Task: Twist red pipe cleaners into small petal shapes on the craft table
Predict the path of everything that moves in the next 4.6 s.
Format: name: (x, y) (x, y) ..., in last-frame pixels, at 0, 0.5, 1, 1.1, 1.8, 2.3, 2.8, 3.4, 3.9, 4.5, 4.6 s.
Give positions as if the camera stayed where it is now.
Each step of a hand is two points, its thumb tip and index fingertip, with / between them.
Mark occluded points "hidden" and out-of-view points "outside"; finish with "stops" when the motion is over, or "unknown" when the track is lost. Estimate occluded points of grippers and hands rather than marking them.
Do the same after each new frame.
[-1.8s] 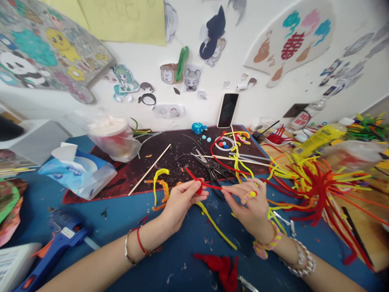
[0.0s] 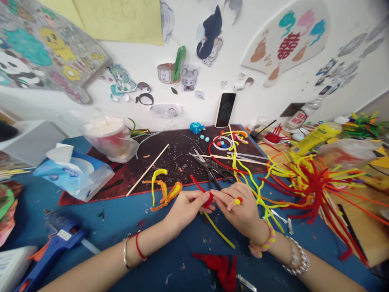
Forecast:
red pipe cleaner petal: (208, 199) (209, 195) (211, 197) (211, 187) (209, 214) (208, 208) (205, 202) (216, 212) (210, 209) (211, 198) (212, 191)
left hand: (213, 194)/(219, 201) (212, 195)/(214, 203) (211, 203)/(214, 215) (211, 203)/(215, 214) (210, 214)/(204, 222) (206, 210)/(205, 215) (210, 193)/(209, 209) (206, 210)/(208, 210) (213, 205)/(212, 215) (209, 196)/(215, 196) (209, 192)/(213, 191)
right hand: (218, 199)/(212, 192) (216, 198)/(212, 192) (214, 214)/(209, 206) (212, 212)/(205, 199) (215, 216)/(209, 214) (214, 209)/(212, 213) (221, 205)/(213, 200) (214, 203)/(219, 214) (223, 210)/(211, 203) (219, 199)/(218, 197) (224, 198)/(224, 196)

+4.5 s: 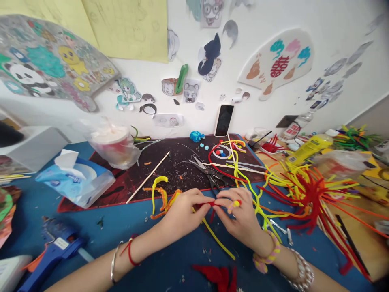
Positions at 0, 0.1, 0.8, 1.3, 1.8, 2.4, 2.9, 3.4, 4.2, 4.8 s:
left hand: (210, 204)/(215, 204) (209, 200)/(213, 199) (214, 204)/(212, 202) (216, 210)/(213, 205) (215, 206)/(212, 206) (215, 205)/(215, 212) (215, 212)/(219, 219) (218, 208)/(213, 214) (222, 207)/(222, 217) (218, 211)/(217, 227)
right hand: (219, 207)/(218, 205) (225, 207)/(224, 204) (218, 206)/(218, 202) (217, 203)/(215, 205) (215, 204)/(213, 200) (216, 203)/(213, 204) (214, 210)/(211, 209) (214, 203)/(212, 204) (217, 201)/(216, 202) (221, 202)/(219, 203)

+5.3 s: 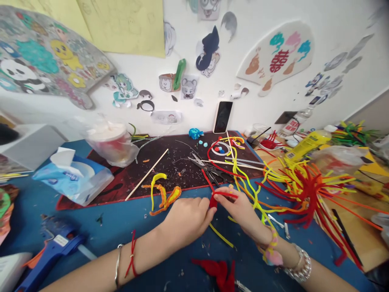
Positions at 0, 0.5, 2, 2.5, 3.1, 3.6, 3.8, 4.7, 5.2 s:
red pipe cleaner petal: (213, 202) (212, 208) (213, 210) (211, 212) (212, 205) (210, 210) (213, 206) (211, 205) (211, 199)
left hand: (214, 211)/(207, 213) (208, 202)/(208, 205) (212, 207)/(214, 222) (214, 204)/(217, 217) (220, 210)/(219, 222) (215, 211)/(210, 223) (212, 209)/(208, 221) (211, 206)/(205, 221) (216, 203)/(222, 219)
right hand: (215, 196)/(213, 196) (213, 200)/(211, 201) (215, 204)/(215, 204) (213, 202)/(212, 204) (214, 200)/(213, 201) (215, 206)/(214, 209) (216, 200)/(221, 211) (216, 202)/(217, 204) (214, 199)/(214, 208)

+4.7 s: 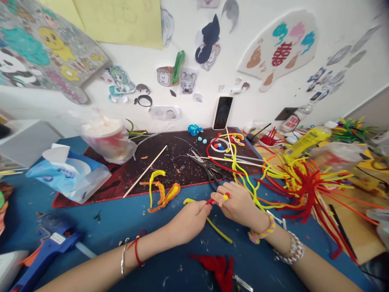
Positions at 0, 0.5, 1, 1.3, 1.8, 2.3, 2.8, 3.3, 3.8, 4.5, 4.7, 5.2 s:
left hand: (210, 204)/(204, 218) (215, 200)/(221, 217) (213, 201)/(213, 199) (206, 193)/(206, 195) (206, 206)/(203, 217) (208, 203)/(209, 212) (219, 214)/(219, 221) (212, 203)/(217, 221) (209, 200)/(211, 218) (211, 202)/(211, 215) (210, 201)/(210, 213) (212, 201)/(212, 216)
right hand: (215, 199)/(216, 202) (214, 197)/(213, 206) (213, 201)/(212, 208) (211, 199)/(207, 213) (210, 206)/(208, 208) (214, 205)/(211, 199) (216, 205)/(213, 197) (216, 202)/(214, 194) (217, 201)/(215, 197) (218, 202)/(214, 201) (217, 204)/(214, 202) (215, 199)/(211, 198)

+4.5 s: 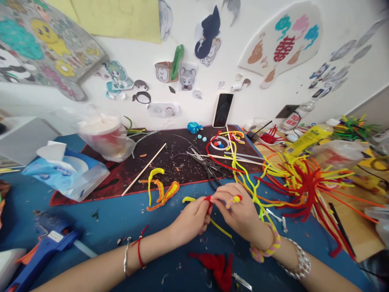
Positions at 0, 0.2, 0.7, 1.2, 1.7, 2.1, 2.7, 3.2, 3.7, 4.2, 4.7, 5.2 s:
red pipe cleaner petal: (208, 201) (208, 197) (210, 201) (211, 196) (211, 192) (213, 194) (211, 194) (211, 193) (211, 195) (210, 202) (205, 207) (204, 195)
left hand: (210, 200)/(210, 213) (209, 199)/(209, 211) (211, 199)/(211, 215) (209, 193)/(208, 206) (207, 200)/(208, 206) (209, 200)/(209, 207) (209, 201)/(204, 201) (206, 201)/(205, 204) (208, 197)/(205, 209) (210, 199)/(204, 212) (208, 201)/(201, 211) (207, 197)/(207, 204)
right hand: (217, 200)/(213, 200) (216, 202)/(213, 200) (214, 197)/(210, 197) (215, 193)/(215, 198) (214, 195)/(214, 199) (215, 196)/(212, 192) (214, 193)/(215, 199) (212, 197)/(208, 194) (213, 198)/(210, 197) (213, 205)/(212, 207) (210, 205)/(217, 217) (214, 199)/(216, 210)

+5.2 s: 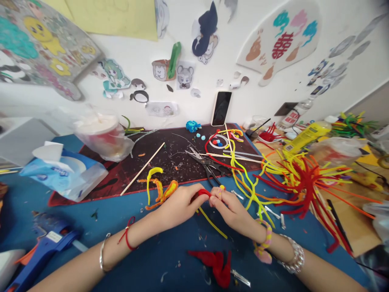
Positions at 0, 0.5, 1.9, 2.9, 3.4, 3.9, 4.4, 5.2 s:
red pipe cleaner petal: (202, 193) (198, 196) (208, 197) (205, 196) (208, 190) (209, 192) (208, 200) (208, 204)
left hand: (206, 195)/(205, 202) (205, 198)/(207, 202) (205, 196)/(203, 203) (206, 196)/(204, 204) (205, 193)/(204, 195) (208, 198)/(207, 209) (205, 203)/(204, 213) (206, 207)/(203, 219)
right hand: (212, 197)/(215, 209) (210, 203)/(217, 213) (214, 195)/(219, 210) (209, 199)/(213, 211) (211, 195)/(211, 209) (211, 195)/(209, 196) (212, 203)/(212, 206) (211, 203)/(221, 213)

